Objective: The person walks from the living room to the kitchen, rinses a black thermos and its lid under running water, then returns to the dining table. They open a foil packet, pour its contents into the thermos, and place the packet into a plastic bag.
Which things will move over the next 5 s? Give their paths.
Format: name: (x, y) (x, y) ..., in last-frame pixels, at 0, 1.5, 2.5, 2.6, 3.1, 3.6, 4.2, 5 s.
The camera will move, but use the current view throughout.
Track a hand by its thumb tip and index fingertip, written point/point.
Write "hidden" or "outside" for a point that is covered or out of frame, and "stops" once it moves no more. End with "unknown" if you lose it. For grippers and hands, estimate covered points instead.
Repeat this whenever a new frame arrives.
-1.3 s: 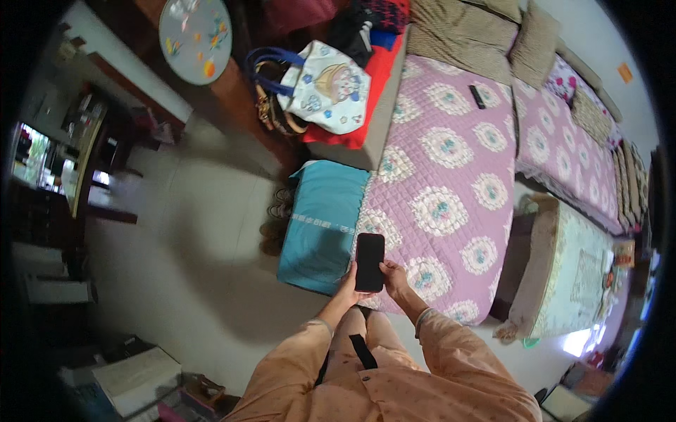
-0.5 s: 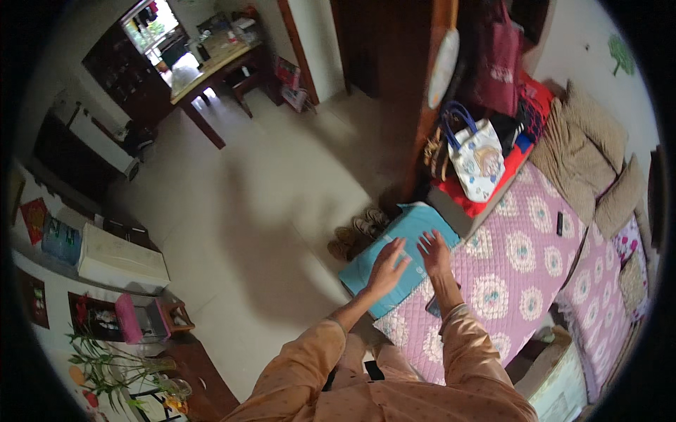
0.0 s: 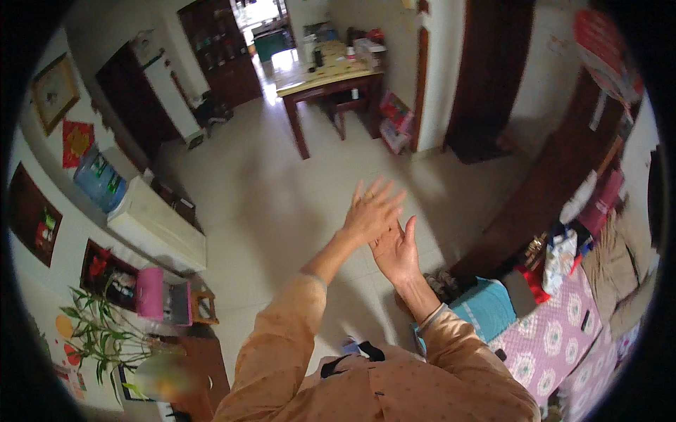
black thermos: (318, 57) (318, 57) (318, 57) (319, 56) (319, 57) (288, 46) (262, 44) (268, 37)
round metal tea strainer: hidden hidden (322, 51) (322, 51) (322, 53) (289, 43) (262, 41) (268, 34)
left hand: (398, 212)/(401, 193) (250, 77)/(254, 78) (273, 62)/(275, 63) (276, 62)/(279, 63) (293, 56)/(296, 57) (287, 52)/(289, 44) (264, 46)/(262, 42) (268, 37)/(267, 34)
right hand: (414, 214)/(385, 201) (288, 77)/(288, 78) (317, 56)/(329, 52) (318, 56)/(330, 50) (318, 56)/(330, 50) (285, 46)/(293, 37) (259, 43)/(266, 37) (274, 28)/(277, 27)

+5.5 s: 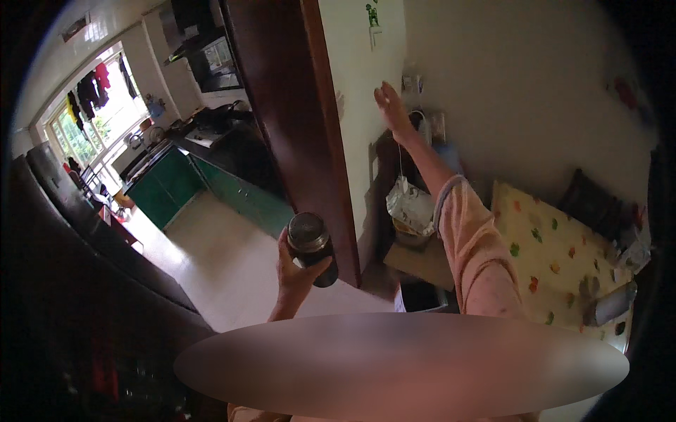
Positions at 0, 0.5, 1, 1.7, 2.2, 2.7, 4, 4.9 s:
black thermos: (314, 249) (278, 172) (236, 173) (185, 183) (168, 173) (153, 169) (116, 181) (107, 194)
round metal tea strainer: (306, 229) (272, 159) (232, 161) (179, 173) (163, 163) (150, 152) (118, 172) (113, 180)
left hand: (330, 261)/(292, 227) (289, 180)/(263, 158) (245, 177)/(224, 160) (190, 186)/(177, 176) (172, 173)/(161, 170) (155, 169)/(147, 164) (119, 179)/(112, 180) (108, 192)/(104, 193)
right hand: (376, 90)/(383, 84) (381, 48)/(382, 42) (242, 156)/(237, 143) (180, 169)/(180, 169) (163, 160)/(163, 160) (149, 151)/(150, 152) (118, 171)/(118, 171) (114, 181)/(113, 181)

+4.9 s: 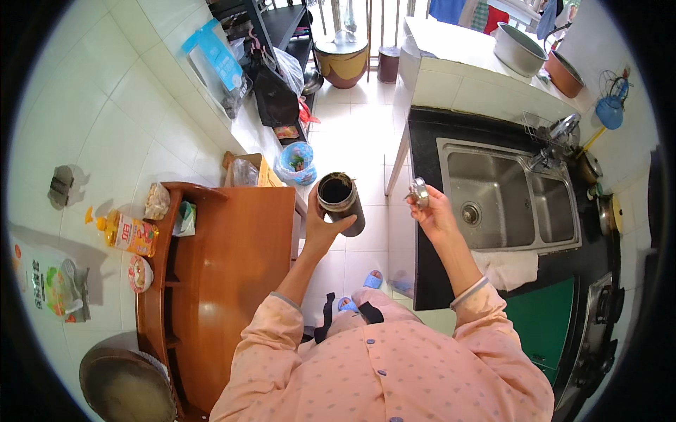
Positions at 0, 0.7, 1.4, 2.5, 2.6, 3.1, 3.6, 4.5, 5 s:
black thermos: (342, 204) (296, 134) (288, 161) (285, 158) (285, 153) (315, 117) (435, 153) (501, 216) (482, 199)
round metal tea strainer: (419, 193) (391, 144) (328, 135) (332, 140) (334, 140) (388, 155) (475, 201) (545, 236) (557, 178)
left hand: (355, 219)/(324, 181) (297, 132)/(283, 129) (294, 153)/(288, 160) (291, 158)/(278, 150) (291, 153)/(277, 146) (324, 129)/(303, 113) (433, 175)/(423, 132) (493, 224)/(482, 195) (479, 210)/(466, 187)
right hand: (418, 192)/(414, 189) (390, 142)/(389, 141) (329, 134)/(328, 134) (333, 137)/(332, 139) (336, 136)/(335, 138) (392, 152)/(391, 150) (478, 200)/(479, 195) (550, 231)/(549, 232) (559, 175)/(559, 172)

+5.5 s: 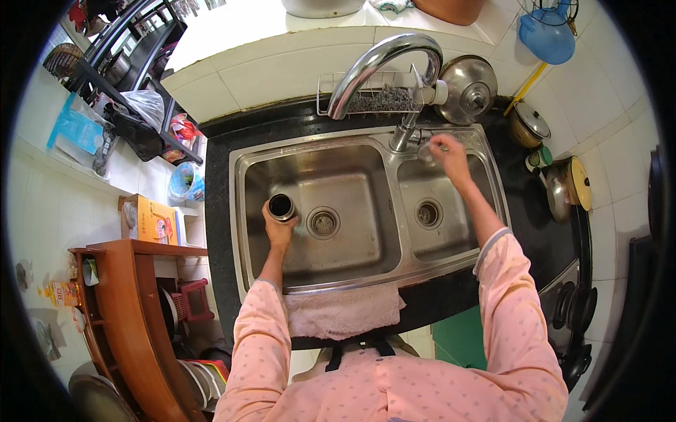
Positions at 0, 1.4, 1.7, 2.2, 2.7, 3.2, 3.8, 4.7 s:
round metal tea strainer: (429, 152) (329, 187) (308, 185) (333, 182) (327, 190) (327, 182) (337, 194) (418, 257)
left hand: (298, 219)/(272, 199) (323, 179)/(330, 179) (302, 186)/(303, 173) (326, 178)/(323, 175) (320, 183)/(327, 178) (328, 181)/(331, 173) (331, 199)/(330, 185) (294, 220)/(275, 195)
right hand: (430, 146)/(432, 141) (330, 180)/(329, 180) (324, 176)/(321, 179) (345, 178)/(345, 171) (324, 194)/(326, 183) (333, 182)/(331, 172) (353, 196)/(347, 187) (413, 259)/(418, 245)

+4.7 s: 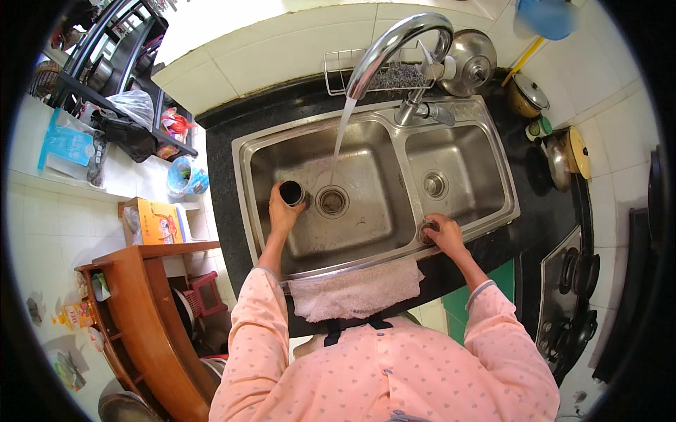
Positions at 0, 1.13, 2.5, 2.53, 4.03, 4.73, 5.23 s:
black thermos: (293, 194) (330, 174) (314, 192) (316, 193) (335, 165) (360, 216) (335, 209)
left hand: (304, 203)/(281, 180) (343, 192)/(323, 145) (336, 198)/(320, 166) (336, 197)/(319, 166) (355, 181)/(332, 153) (355, 181)/(363, 189) (345, 186)/(342, 189)
right hand: (425, 232)/(429, 217) (336, 189)/(339, 186) (329, 156)/(331, 167) (329, 157)/(332, 167) (349, 149)/(340, 142) (349, 174)/(351, 184) (336, 167)/(340, 176)

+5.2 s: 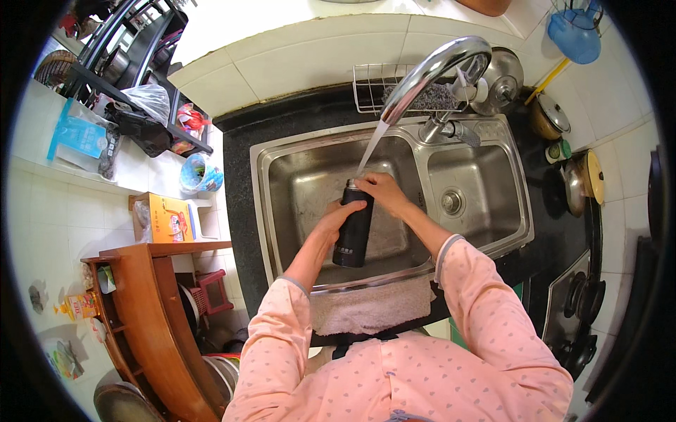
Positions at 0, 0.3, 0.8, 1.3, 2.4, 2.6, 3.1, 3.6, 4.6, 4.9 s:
black thermos: (353, 225) (341, 214) (328, 208) (337, 202) (368, 222) (363, 226) (338, 223) (324, 207) (359, 177) (362, 171)
left hand: (365, 202)/(361, 204) (367, 211)/(348, 191) (361, 208)/(350, 172) (359, 205)/(350, 172) (353, 180)/(360, 184) (354, 188)/(365, 192) (366, 206)/(345, 191) (356, 208)/(347, 172) (371, 192)/(352, 159) (380, 188)/(360, 154)
right hand: (356, 182)/(360, 190) (350, 177)/(358, 192) (352, 169)/(351, 182) (345, 177)/(351, 188) (361, 180)/(360, 178) (358, 185)/(357, 185) (341, 179)/(353, 193) (351, 169)/(353, 185) (371, 157)/(364, 151) (374, 154)/(364, 148)

